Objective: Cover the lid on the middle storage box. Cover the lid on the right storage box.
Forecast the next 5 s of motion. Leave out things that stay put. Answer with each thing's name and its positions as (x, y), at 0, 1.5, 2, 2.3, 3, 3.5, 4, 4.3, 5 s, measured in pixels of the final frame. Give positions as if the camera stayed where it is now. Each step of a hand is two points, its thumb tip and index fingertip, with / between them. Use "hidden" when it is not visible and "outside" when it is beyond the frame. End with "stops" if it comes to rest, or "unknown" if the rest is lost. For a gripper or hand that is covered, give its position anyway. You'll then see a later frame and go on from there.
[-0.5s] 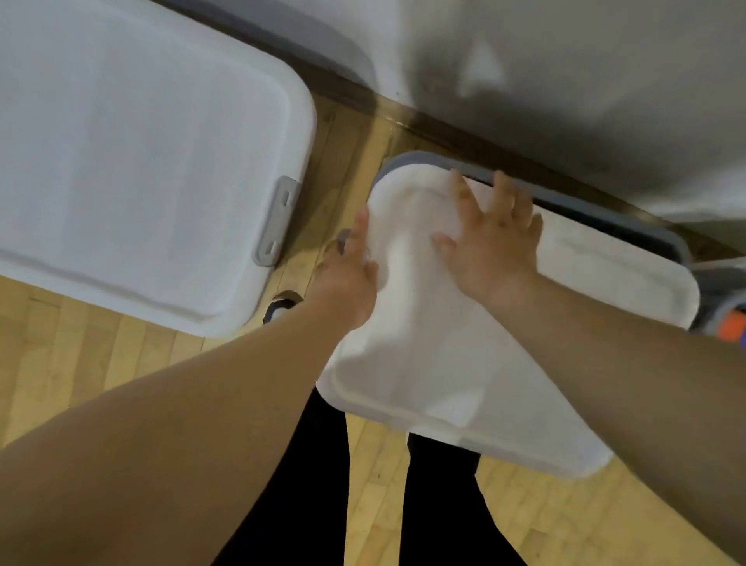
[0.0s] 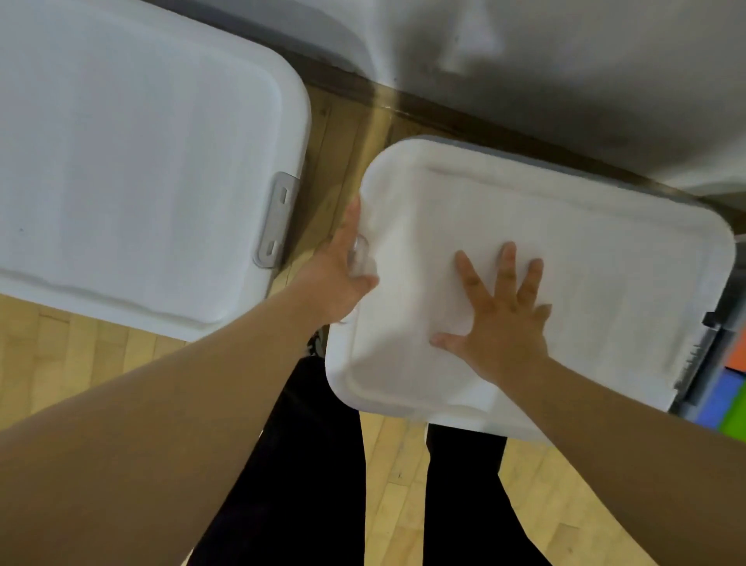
white plastic box lid: (527, 292) (471, 284) (443, 272) (445, 263) (429, 264) stops
left hand: (375, 276)/(350, 190) (453, 312)/(467, 226) (563, 353)/(630, 289) (576, 347)/(647, 283) (708, 387)/outside outside outside outside unknown
right hand: (430, 335)/(468, 251) (514, 322)/(561, 267) (624, 348)/(669, 332) (636, 342)/(659, 321) outside outside outside outside unknown

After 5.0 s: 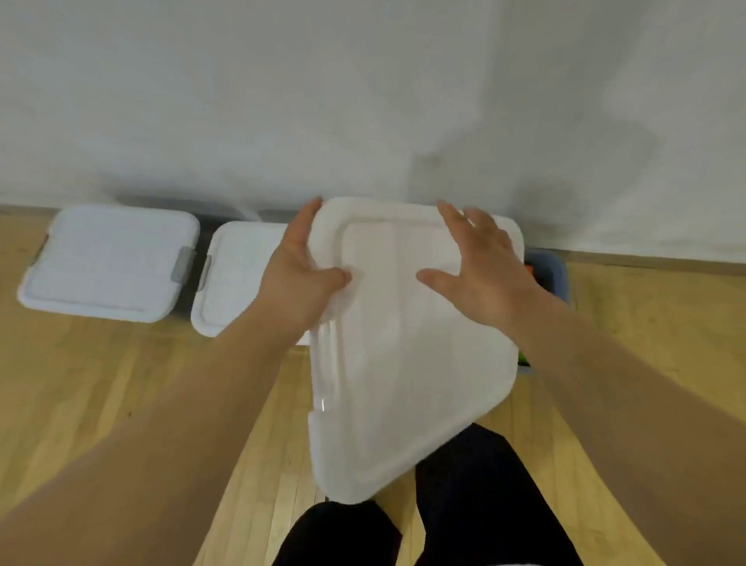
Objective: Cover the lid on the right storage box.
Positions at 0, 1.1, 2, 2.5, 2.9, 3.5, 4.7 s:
white plastic box lid: (402, 333) (509, 278) (485, 320) (488, 308) (485, 306) (490, 308) (469, 300)
left hand: (349, 273)/(321, 198) (418, 201)/(386, 166) (394, 298)/(385, 279) (400, 290)/(388, 271) (400, 290)/(364, 284) (404, 311)/(393, 277) (538, 323)/(556, 277)
right hand: (420, 269)/(445, 200) (539, 145)/(530, 104) (437, 297)/(446, 261) (440, 317)/(448, 274) (437, 316)/(446, 273) (438, 317)/(447, 273) (567, 317)/(584, 300)

